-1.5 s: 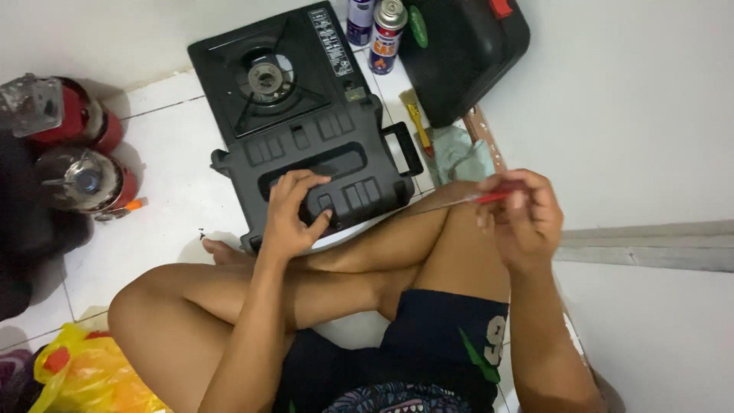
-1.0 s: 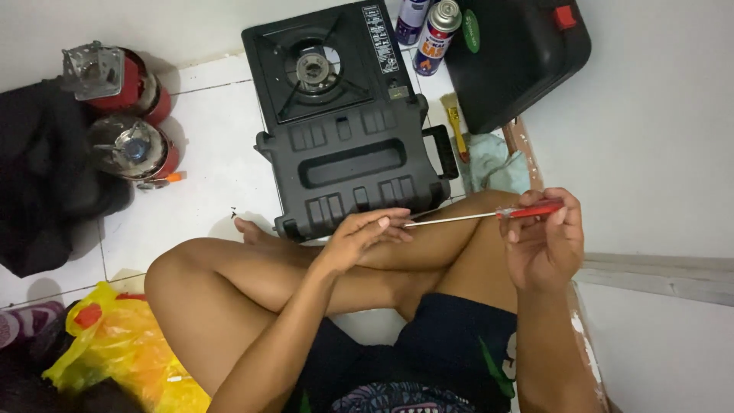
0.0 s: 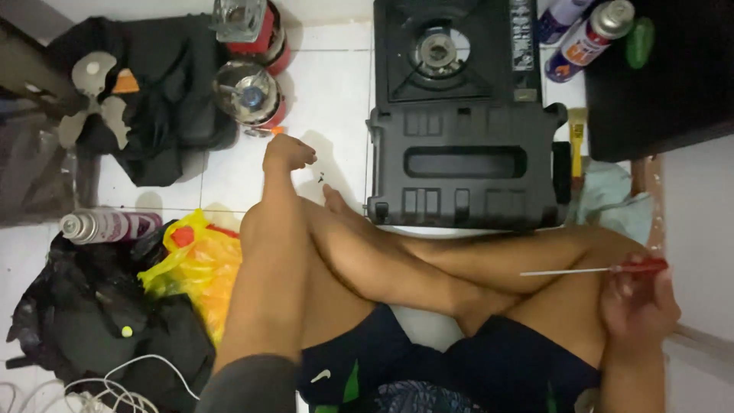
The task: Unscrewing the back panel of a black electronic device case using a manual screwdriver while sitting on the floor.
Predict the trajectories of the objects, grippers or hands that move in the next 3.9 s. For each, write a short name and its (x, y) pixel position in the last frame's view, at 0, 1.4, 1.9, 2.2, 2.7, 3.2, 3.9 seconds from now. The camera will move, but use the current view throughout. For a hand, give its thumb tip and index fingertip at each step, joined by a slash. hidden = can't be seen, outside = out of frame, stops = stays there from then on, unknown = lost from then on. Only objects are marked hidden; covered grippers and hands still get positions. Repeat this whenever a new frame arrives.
red-handled screwdriver: (610, 268) (593, 265) (464, 252) (431, 236) (409, 243) (402, 231) (398, 223)
left hand: (311, 162)/(311, 157) (378, 159)/(360, 148) (406, 167)/(375, 154) (412, 172)/(379, 157) (417, 174)/(384, 157) (419, 174)/(386, 158) (420, 175)/(391, 160)
right hand: (665, 271)/(655, 253) (649, 279)/(642, 258) (478, 256)/(472, 242) (435, 241)/(433, 229) (408, 252)/(401, 235) (405, 236)/(395, 224) (398, 231)/(411, 229)

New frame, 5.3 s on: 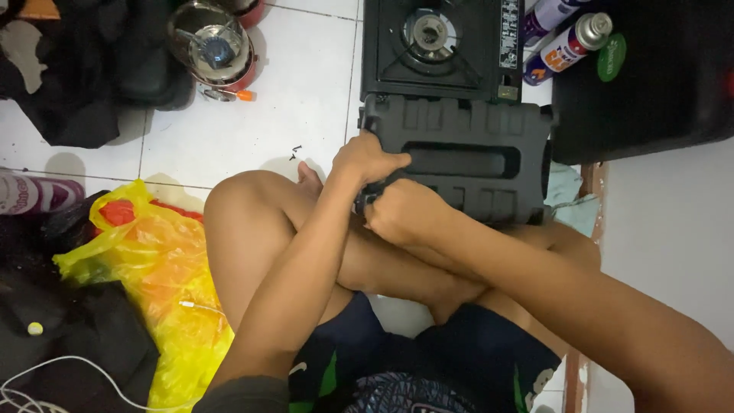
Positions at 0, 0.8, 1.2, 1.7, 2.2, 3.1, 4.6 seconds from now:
right hand: (355, 212)/(380, 220) (373, 227)/(379, 213) (380, 223)/(377, 215) (371, 232)/(377, 228) (370, 216)/(382, 211) (370, 227)/(374, 223) (375, 225)/(374, 218)

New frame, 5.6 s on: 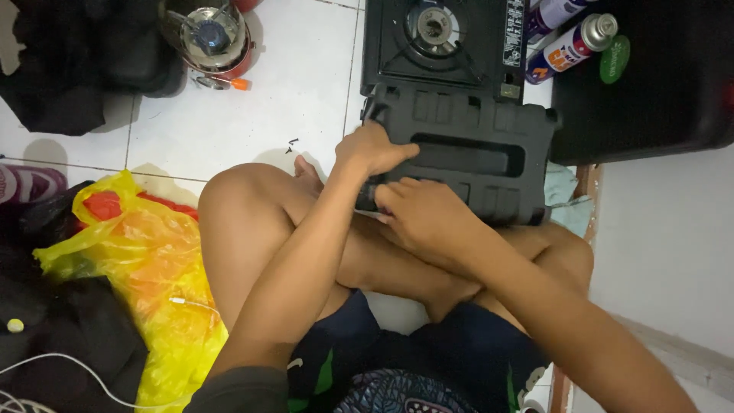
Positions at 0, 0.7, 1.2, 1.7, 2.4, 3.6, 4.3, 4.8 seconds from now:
right hand: (382, 219)/(380, 207) (381, 214)/(391, 201) (376, 222)/(387, 204) (384, 210)/(381, 206) (375, 206)/(393, 197) (381, 214)/(379, 198) (382, 208)/(378, 193) (371, 214)/(380, 197)

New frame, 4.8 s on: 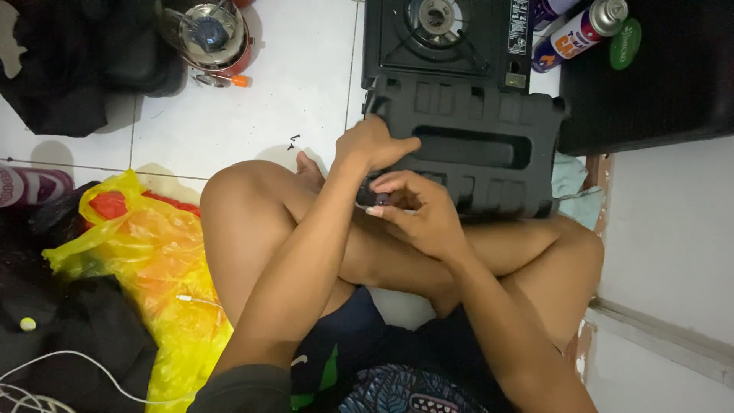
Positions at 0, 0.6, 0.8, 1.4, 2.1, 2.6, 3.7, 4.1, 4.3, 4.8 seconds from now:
right hand: (371, 210)/(379, 193) (383, 199)/(376, 184) (388, 197)/(371, 187) (396, 191)/(379, 177) (402, 193)/(383, 179) (400, 195)/(380, 183) (388, 197)/(374, 185) (376, 213)/(386, 198) (380, 209)/(373, 190) (384, 199)/(377, 185)

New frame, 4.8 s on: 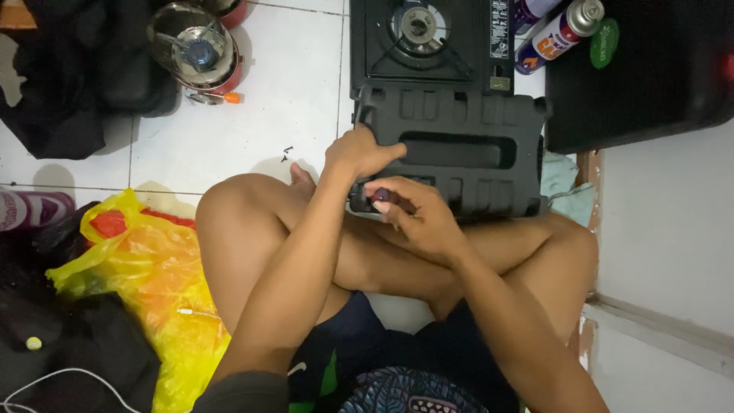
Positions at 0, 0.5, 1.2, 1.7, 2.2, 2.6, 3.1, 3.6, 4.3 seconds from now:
right hand: (376, 204)/(369, 191) (373, 203)/(366, 193) (399, 196)/(382, 184) (391, 197)/(375, 187) (388, 196)/(370, 188) stops

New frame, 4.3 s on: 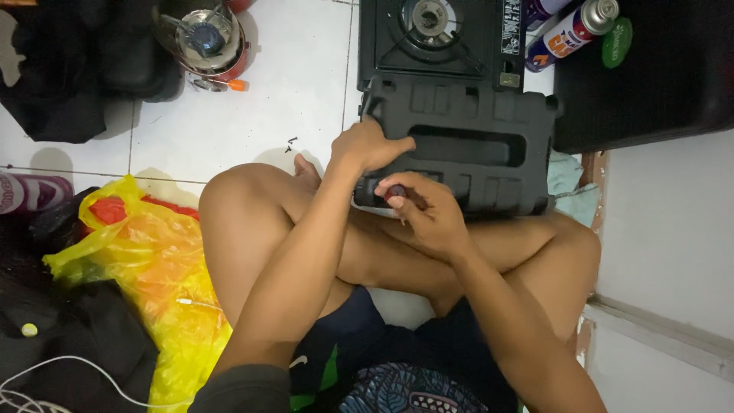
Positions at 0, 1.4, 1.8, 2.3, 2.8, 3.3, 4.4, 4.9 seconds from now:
red-handled screwdriver: (395, 192) (382, 198) (439, 200) (498, 205) (521, 219) (455, 232) (418, 167) (410, 160)
black ribbed plastic case: (460, 146) (458, 145) (462, 145) (474, 144) (474, 144) (474, 144) (464, 132) (466, 129)
left hand: (416, 140)/(366, 125) (415, 141)/(366, 128) (415, 136)/(373, 123) (378, 231)/(379, 215) (346, 198)/(342, 194) (356, 195)/(352, 182) (348, 175)/(365, 173) (348, 175)/(368, 172)
right hand: (391, 193)/(382, 184) (393, 191)/(389, 180) (451, 191)/(445, 176) (481, 205)/(485, 184) (502, 213)/(498, 208) (448, 234)/(444, 226) (399, 174)/(410, 168) (396, 167)/(399, 161)

